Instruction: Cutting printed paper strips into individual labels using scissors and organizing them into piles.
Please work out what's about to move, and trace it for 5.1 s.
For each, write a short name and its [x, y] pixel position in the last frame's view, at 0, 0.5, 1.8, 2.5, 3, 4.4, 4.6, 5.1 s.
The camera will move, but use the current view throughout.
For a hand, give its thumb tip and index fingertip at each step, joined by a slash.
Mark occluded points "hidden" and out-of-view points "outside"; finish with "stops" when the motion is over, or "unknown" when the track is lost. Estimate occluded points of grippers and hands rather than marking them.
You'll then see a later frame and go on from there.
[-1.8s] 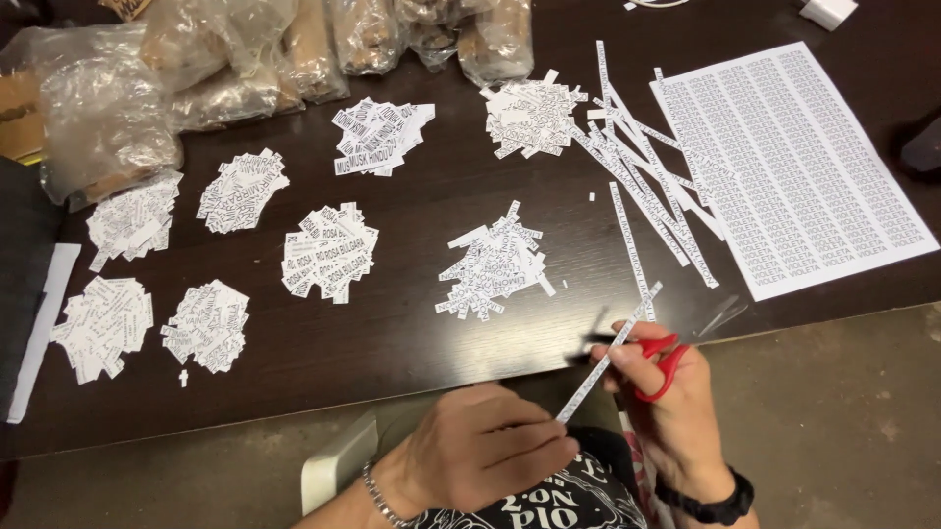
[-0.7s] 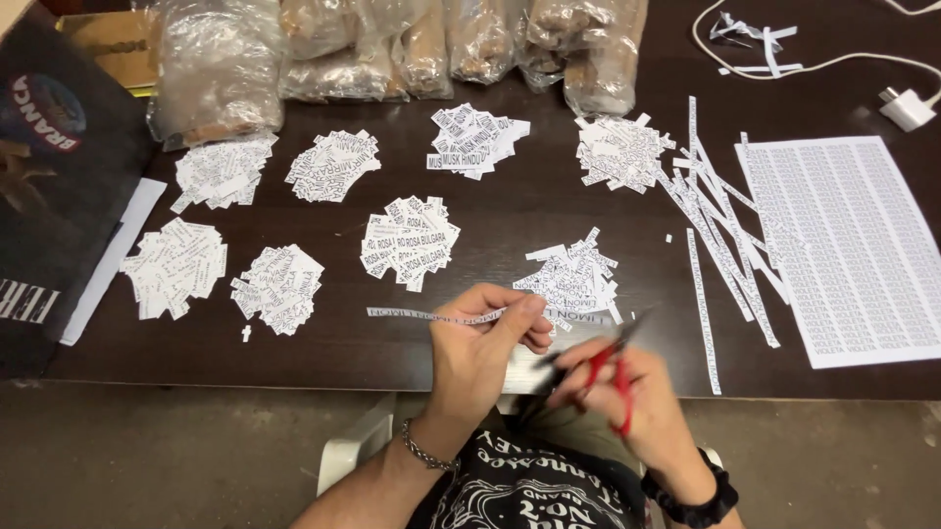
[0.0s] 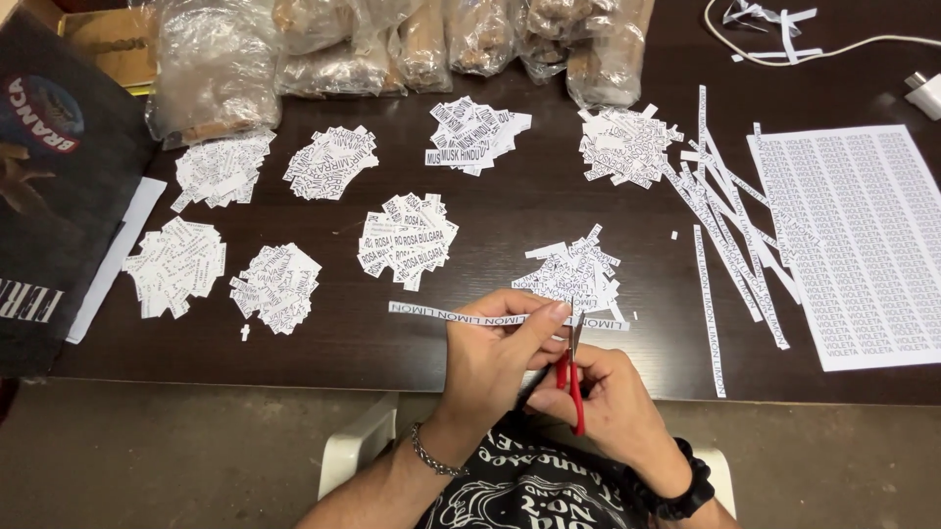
red-handled scissors: [570, 367] [625, 345] [603, 367] [600, 359] [686, 326] [659, 337] [647, 343] [569, 375]
LIMON printed paper strip: [507, 319] [481, 323] [489, 299] [506, 322] [538, 317] [548, 339] [549, 321] [564, 328]
left hand: [565, 305]/[561, 318] [563, 310]/[565, 318] [524, 287]/[528, 302] [558, 316]/[571, 336] [537, 316]/[548, 314] [551, 338]/[564, 336] [532, 326]/[543, 328] [548, 330]/[559, 334]
right hand: [526, 397]/[531, 384] [571, 345]/[573, 331] [563, 405]/[551, 367] [558, 365]/[556, 361] [614, 320]/[622, 311] [587, 336]/[591, 337] [589, 347]/[589, 338] [526, 404]/[541, 405]

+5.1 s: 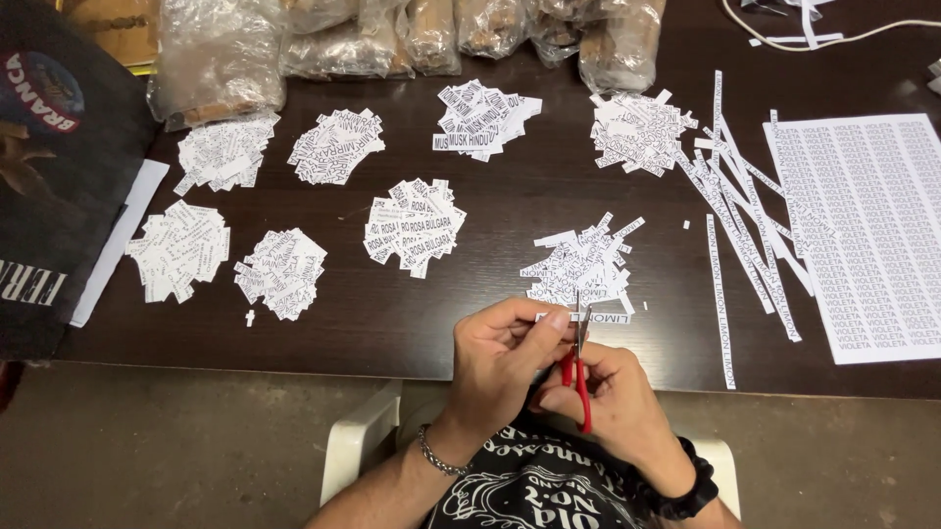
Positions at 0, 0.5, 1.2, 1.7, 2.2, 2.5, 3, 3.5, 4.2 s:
red-handled scissors: [578, 364] [605, 368] [894, 480] [758, 415] [721, 410] [747, 405] [720, 359] [630, 407] [635, 421]
LIMON printed paper strip: [720, 301] [720, 301] [740, 293] [755, 324] [732, 383] [690, 427] [590, 447] [543, 388] [493, 391]
left hand: [559, 319]/[570, 323] [571, 312]/[563, 353] [720, 384]/[737, 374] [703, 380]/[686, 406] [688, 455]/[691, 452] [619, 481]/[623, 476] [529, 417]/[540, 416] [519, 373]/[517, 373] [561, 390]/[570, 402]
right hand: [535, 393]/[549, 394] [570, 391]/[559, 390] [881, 507]/[803, 474] [704, 413]/[691, 405] [676, 401]/[663, 386] [686, 390]/[684, 372] [653, 359]/[646, 349] [561, 408]/[571, 399] [603, 388]/[592, 376]

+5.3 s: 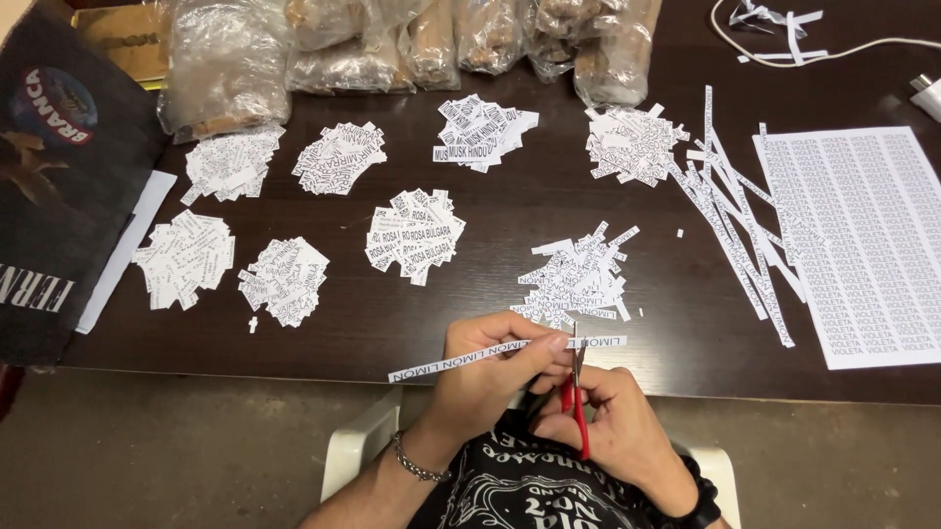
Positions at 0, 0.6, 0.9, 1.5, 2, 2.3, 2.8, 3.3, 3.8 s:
red-handled scissors: [575, 391] [646, 344] [671, 330] [571, 373] [654, 342] [688, 331] [582, 376] [578, 375] [662, 341]
LIMON printed paper strip: [503, 350] [495, 348] [516, 326] [529, 326] [521, 340] [548, 329] [559, 326] [533, 328] [553, 342]
left hand: [562, 339]/[562, 350] [567, 337]/[571, 342] [541, 322]/[550, 326] [559, 319]/[563, 327] [575, 335]/[582, 338] [550, 324]/[561, 329] [562, 321]/[568, 329] [560, 323]/[564, 330] [571, 344]/[574, 345]
right hand: [529, 428]/[534, 401] [579, 346]/[580, 343] [602, 332]/[614, 316] [531, 410]/[532, 386] [582, 341]/[583, 351] [618, 325]/[636, 312] [545, 410]/[542, 384] [536, 397]/[541, 399] [597, 340]/[608, 321]

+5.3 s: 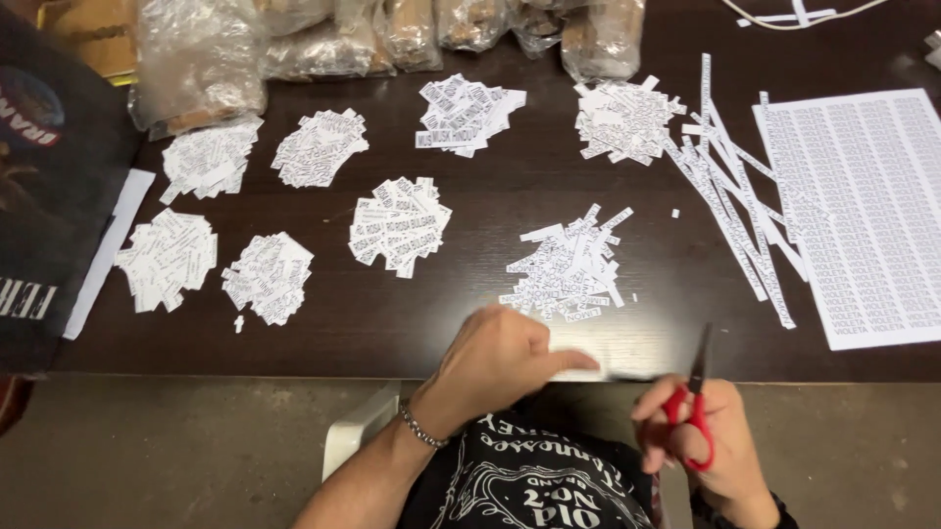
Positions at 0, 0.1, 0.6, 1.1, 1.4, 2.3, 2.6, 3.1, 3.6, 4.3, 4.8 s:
red-handled scissors: [692, 400] [728, 407] [918, 464] [843, 430] [798, 419] [789, 363] [840, 354] [672, 373] [672, 359] [566, 372] [573, 363]
LIMON printed paper strip: [722, 229] [722, 229] [746, 224] [720, 292] [729, 249] [744, 367] [713, 368] [594, 349] [518, 326] [502, 296] [504, 311]
left hand: [600, 363]/[521, 377] [614, 402]/[531, 387] [760, 424]/[806, 308] [689, 376]/[706, 379] [709, 329]/[730, 326] [680, 391]/[691, 425] [612, 376]/[622, 400] [584, 322]/[584, 325] [522, 327]/[524, 298] [551, 295]/[560, 331] [560, 312]/[571, 326]
right hand: [676, 431]/[636, 419] [721, 440]/[664, 423] [922, 511]/[812, 461] [810, 438]/[766, 425] [750, 426]/[718, 411] [724, 353]/[721, 336] [783, 327]/[781, 320] [596, 387]/[604, 375] [600, 375]/[609, 380] [515, 409]/[530, 391] [536, 400]/[544, 392]

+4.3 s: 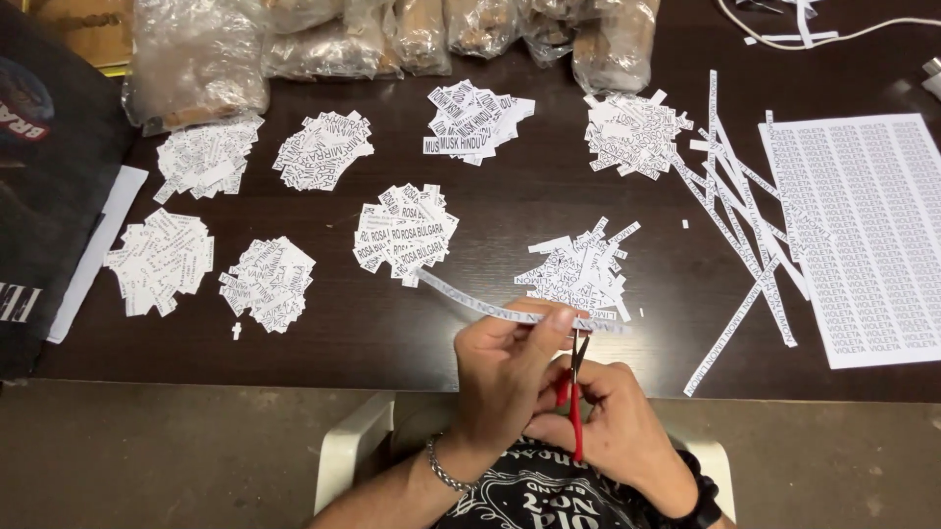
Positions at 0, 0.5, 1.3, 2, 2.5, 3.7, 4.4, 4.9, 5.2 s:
red-handled scissors: [573, 389] [580, 380] [576, 380] [651, 337] [615, 347] [663, 323] [590, 363] [609, 355] [678, 328]
LIMON printed paper strip: [515, 314] [516, 330] [515, 329] [498, 330] [500, 290] [537, 326] [580, 313] [558, 316] [561, 327]
left hand: [566, 315]/[574, 351] [574, 333]/[584, 346] [566, 329]/[561, 382] [574, 336]/[581, 340] [538, 281]/[551, 283] [583, 326]/[588, 332] [577, 319]/[585, 327] [577, 321]/[582, 324] [586, 332]/[597, 331]
right hand: [522, 426]/[537, 407] [542, 417]/[550, 408] [530, 417]/[545, 415] [590, 336]/[592, 333] [588, 387]/[566, 369] [592, 327]/[594, 330] [548, 395]/[561, 392] [569, 367]/[558, 360] [603, 323]/[604, 322]

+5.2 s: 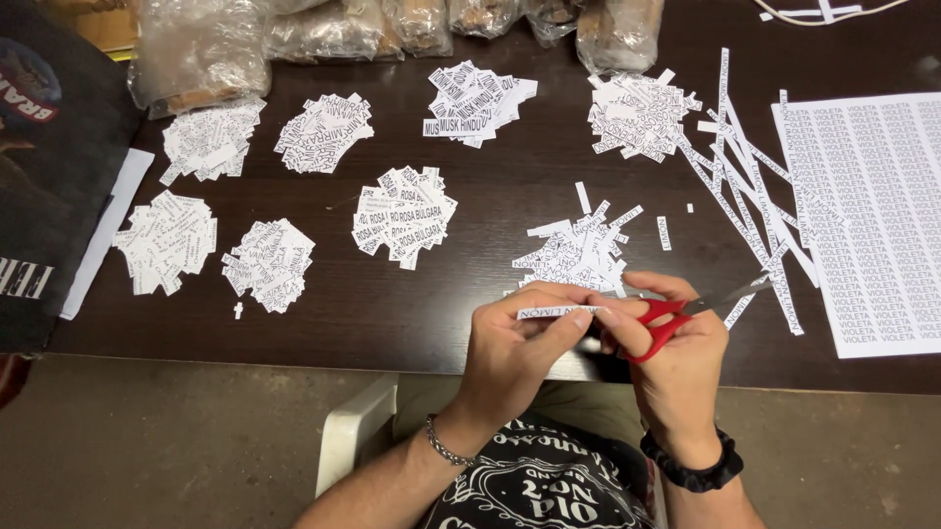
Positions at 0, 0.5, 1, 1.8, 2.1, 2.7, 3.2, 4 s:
red-handled scissors: [679, 314] [629, 333] [582, 345] [842, 390] [841, 418] [737, 413] [748, 403] [722, 356]
LIMON printed paper strip: [559, 312] [562, 279] [584, 298] hidden hidden hidden hidden hidden
LIMON printed paper strip: [740, 309] [740, 309] [740, 309] [740, 309] [787, 308] [822, 356] [713, 422] [542, 354]
left hand: [583, 316]/[594, 315] [543, 287]/[555, 284] [564, 300]/[569, 323] [656, 451]/[643, 409] [690, 405]/[702, 377] [689, 389]/[680, 400] [593, 444]/[585, 445] [599, 402]/[592, 355]
right hand: [602, 308]/[604, 308] [607, 381]/[570, 334] [538, 377]/[549, 369] [859, 424]/[765, 395] [824, 436]/[760, 411] [686, 409]/[673, 396] [682, 384]/[683, 384] [632, 330]/[647, 325]

